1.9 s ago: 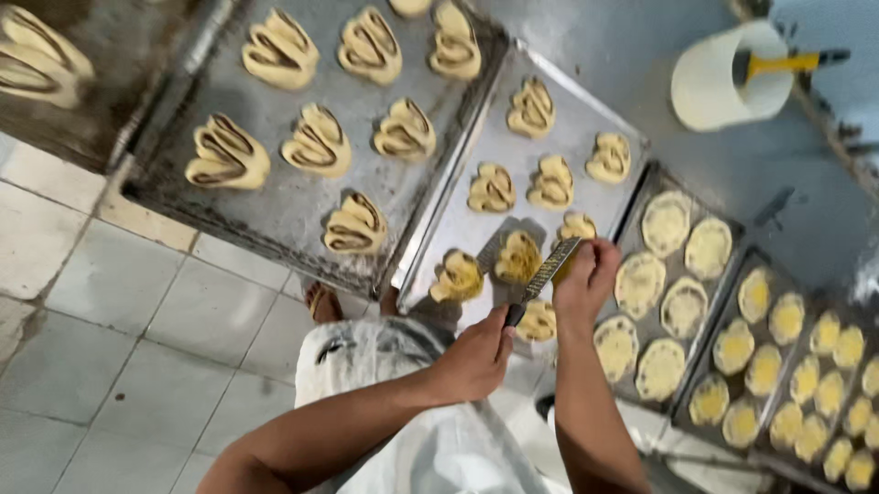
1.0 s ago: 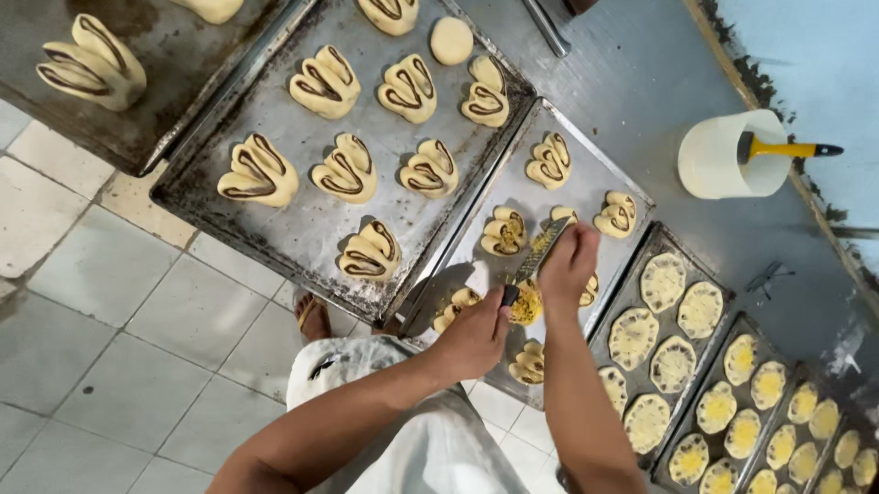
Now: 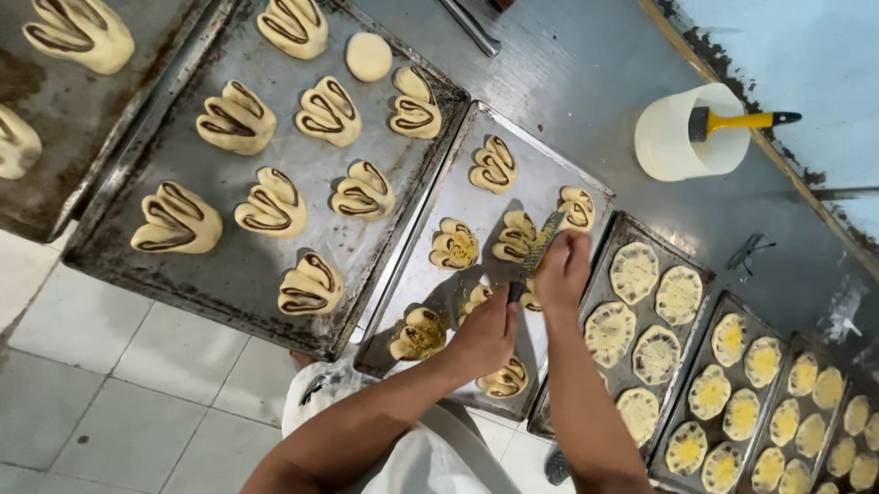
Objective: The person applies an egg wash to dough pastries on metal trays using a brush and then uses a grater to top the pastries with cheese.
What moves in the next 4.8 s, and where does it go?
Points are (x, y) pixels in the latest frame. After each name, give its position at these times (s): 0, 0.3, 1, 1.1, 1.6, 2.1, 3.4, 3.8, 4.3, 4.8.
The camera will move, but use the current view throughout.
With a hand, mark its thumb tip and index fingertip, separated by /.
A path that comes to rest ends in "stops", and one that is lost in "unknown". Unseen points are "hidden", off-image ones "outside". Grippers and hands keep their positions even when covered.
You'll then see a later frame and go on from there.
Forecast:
metal grater with black handle: (537, 251) (534, 255) (541, 262) (548, 267) (560, 288) (560, 292) (496, 396) (484, 394) (493, 382) (497, 387)
left hand: (518, 307)/(507, 288) (515, 309)/(508, 294) (521, 313)/(518, 302) (525, 317)/(521, 308) (535, 337)/(530, 320) (537, 341)/(531, 329) (460, 420)/(465, 404) (447, 419)/(454, 401) (463, 404)/(470, 388) (462, 405)/(466, 393)
right hand: (567, 227)/(565, 226) (569, 229)/(566, 226) (577, 237)/(574, 238) (588, 236)/(585, 229) (595, 267)/(595, 267) (592, 271)/(590, 269) (532, 394)/(529, 390) (526, 393)/(523, 392) stops

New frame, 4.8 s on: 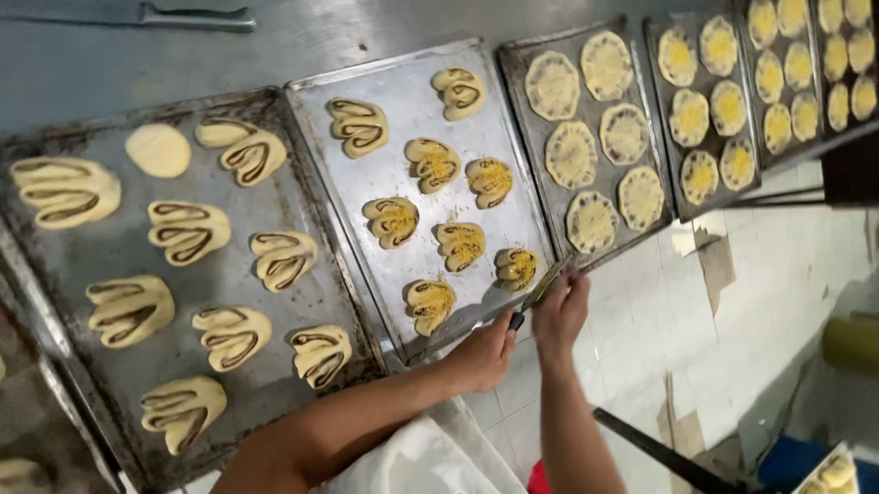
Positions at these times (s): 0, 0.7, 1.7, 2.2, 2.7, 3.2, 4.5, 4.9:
metal grater with black handle: (537, 291) (413, 178) (383, 147) (397, 143) (460, 131) (459, 111) (458, 91) outside
yellow lump of cheese: hidden (424, 204) hidden hidden (468, 138) hidden (490, 86) (487, 67)
left hand: (514, 331)/(512, 314) (414, 244)/(410, 214) (398, 209)/(388, 180) (406, 213)/(395, 189) (456, 189)/(450, 166) (464, 184)/(452, 164) (459, 162)/(441, 135) (301, 26)/outside
right hand: (566, 269)/(566, 267) (462, 170)/(460, 167) (421, 88)/(419, 90) (444, 78)/(446, 79) (500, 93)/(499, 94) (488, 68)/(490, 71) (524, 49)/(508, 56) (491, 67)/(493, 48)

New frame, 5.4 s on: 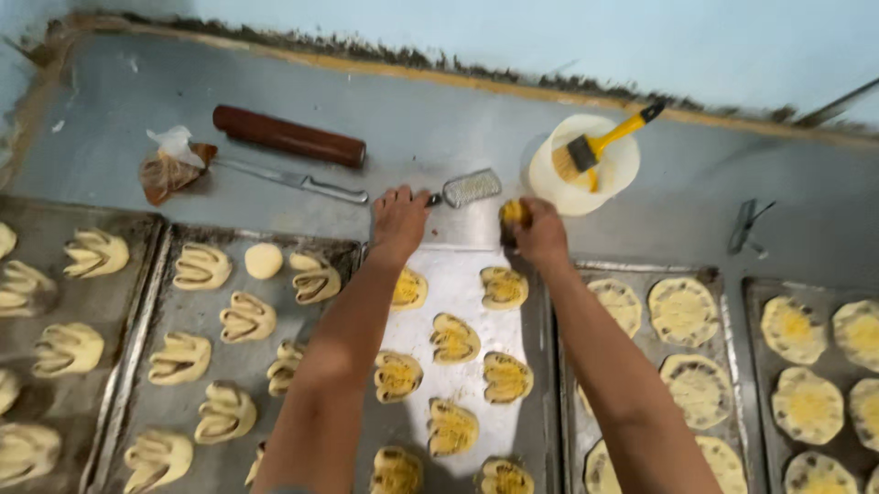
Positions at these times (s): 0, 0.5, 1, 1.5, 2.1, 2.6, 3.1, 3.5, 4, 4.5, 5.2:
metal grater with black handle: (459, 192) (454, 246) (454, 246) (454, 246) (454, 246) (454, 246) (453, 229) (431, 361) outside outside outside
yellow lump of cheese: (512, 214) (525, 257) (525, 257) (525, 257) (525, 257) (525, 257) (522, 255) (539, 267) outside outside outside
white plastic egg wash tub: (584, 165) (584, 165) (584, 165) (584, 165) (602, 219) (612, 230) stops
yellow-handled brush: (608, 139) (608, 139) (608, 139) (608, 139) (637, 193) (629, 199) stops
left hand: (427, 209)/(424, 189) (386, 244)/(380, 223) (407, 313)/(396, 285) (515, 257)/(504, 251) (537, 208)/(539, 195) (467, 216)/(459, 214) (399, 223)/(394, 215) (383, 331)/(371, 318) outside outside outside
right hand: (513, 219)/(526, 193) (607, 450)/(609, 443) outside outside outside (630, 466)/(626, 452) (517, 280)/(510, 234) (523, 260)/(529, 231) (680, 461)/(654, 453) outside outside/(673, 489)

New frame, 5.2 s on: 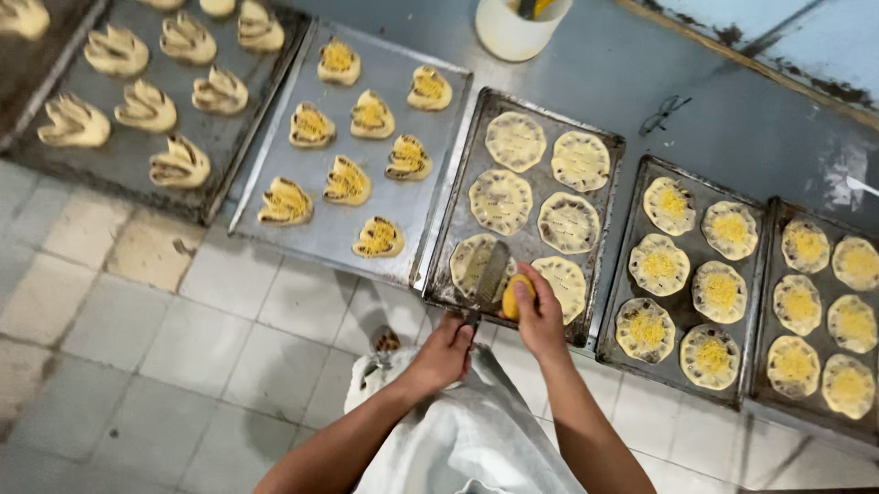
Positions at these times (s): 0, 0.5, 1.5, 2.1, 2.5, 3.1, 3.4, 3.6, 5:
metal grater with black handle: (486, 281) (442, 250) (480, 257) (550, 282) (563, 286) (557, 235) (513, 159) (497, 145) (546, 172)
yellow lump of cheese: (518, 295) (467, 260) (521, 253) (576, 277) (586, 293) (594, 244) (531, 165) (516, 162) (571, 184)
left hand: (466, 326)/(470, 334) (467, 307)/(464, 295) (495, 317)/(492, 303) (552, 331)/(547, 317) (565, 334)/(561, 323) (552, 288)/(550, 275) (524, 231)/(516, 221) (517, 216)/(509, 205) (559, 234)/(551, 226)
right hand: (522, 285)/(523, 267) (493, 232)/(497, 233) (540, 241)/(545, 242) (597, 262)/(602, 264) (612, 267)/(617, 267) (617, 239)/(617, 238) (546, 162)/(547, 165) (532, 148)/(532, 151) (592, 166)/(595, 170)

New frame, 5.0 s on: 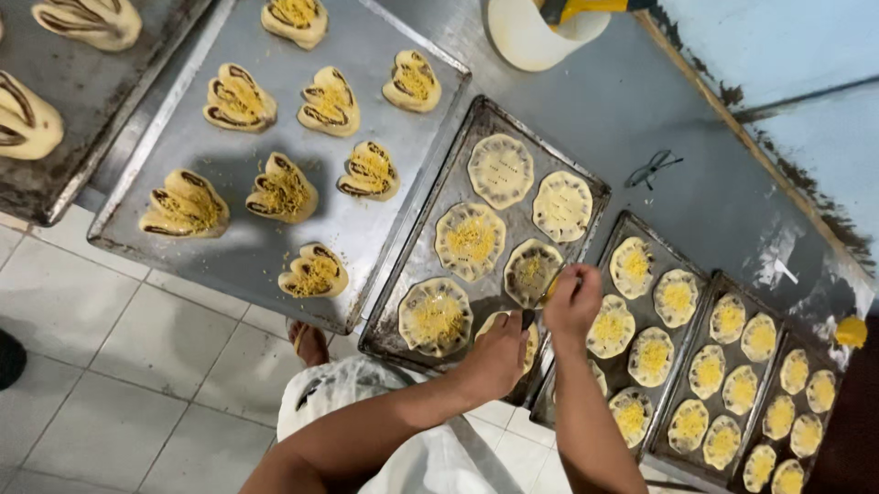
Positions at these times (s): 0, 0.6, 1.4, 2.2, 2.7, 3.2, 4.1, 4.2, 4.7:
metal grater with black handle: (541, 290) (561, 312) (582, 258) (594, 255) (541, 219) (544, 234) (469, 237) (453, 246) (447, 256)
yellow lump of cheese: (555, 285) (576, 308) (594, 248) hidden hidden hidden (532, 217) (510, 216) (451, 216)
left hand: (525, 334)/(516, 316) (541, 355)/(537, 338) (576, 301)/(563, 282) (576, 295)/(563, 275) (525, 268)/(516, 248) (528, 268)/(521, 254) (439, 313)/(441, 268) (431, 318)/(426, 277) (423, 322)/(417, 283)
right hand: (574, 255)/(576, 257) (598, 288)/(596, 289) (615, 221)/(613, 218) (631, 218)/(627, 220) (573, 184)/(572, 191) (583, 194)/(580, 199) (548, 193)/(541, 196) (518, 181)/(520, 178) (587, 96)/(571, 129)

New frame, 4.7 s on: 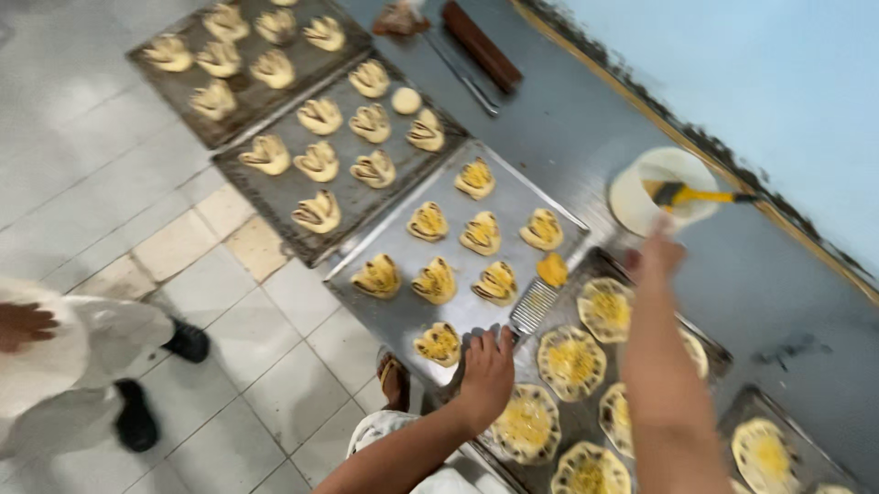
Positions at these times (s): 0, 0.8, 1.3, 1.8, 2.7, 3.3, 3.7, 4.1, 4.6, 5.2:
metal grater with black handle: (529, 313) (498, 338) stops
white plastic egg wash tub: (663, 192) (616, 222) (308, 156) (237, 89) (172, 60) (191, 50) (192, 48) (197, 44) (201, 43) (204, 94)
yellow-handled brush: (694, 195) (644, 215) (324, 138) (190, 36) (173, 64) (236, 154) (185, 146) (239, 175) (228, 124) (169, 47)
left hand: (501, 364)/(501, 327) (343, 261)/(345, 245) (255, 124)/(281, 121) (194, 81)/(216, 66) (130, 46)/(156, 51) (136, 24)/(167, 42) (136, 18)/(167, 37) (138, 9)/(179, 31) (141, 5)/(187, 35) (162, 88)/(193, 67)
right hand: (667, 213)/(660, 243) (635, 239)/(632, 235) (341, 177)/(360, 151) (199, 69)/(216, 44) (193, 90)/(201, 89) (246, 174)/(252, 175) (193, 172)/(197, 165) (246, 194)/(253, 197) (232, 161)/(233, 145) (171, 83)/(183, 75)

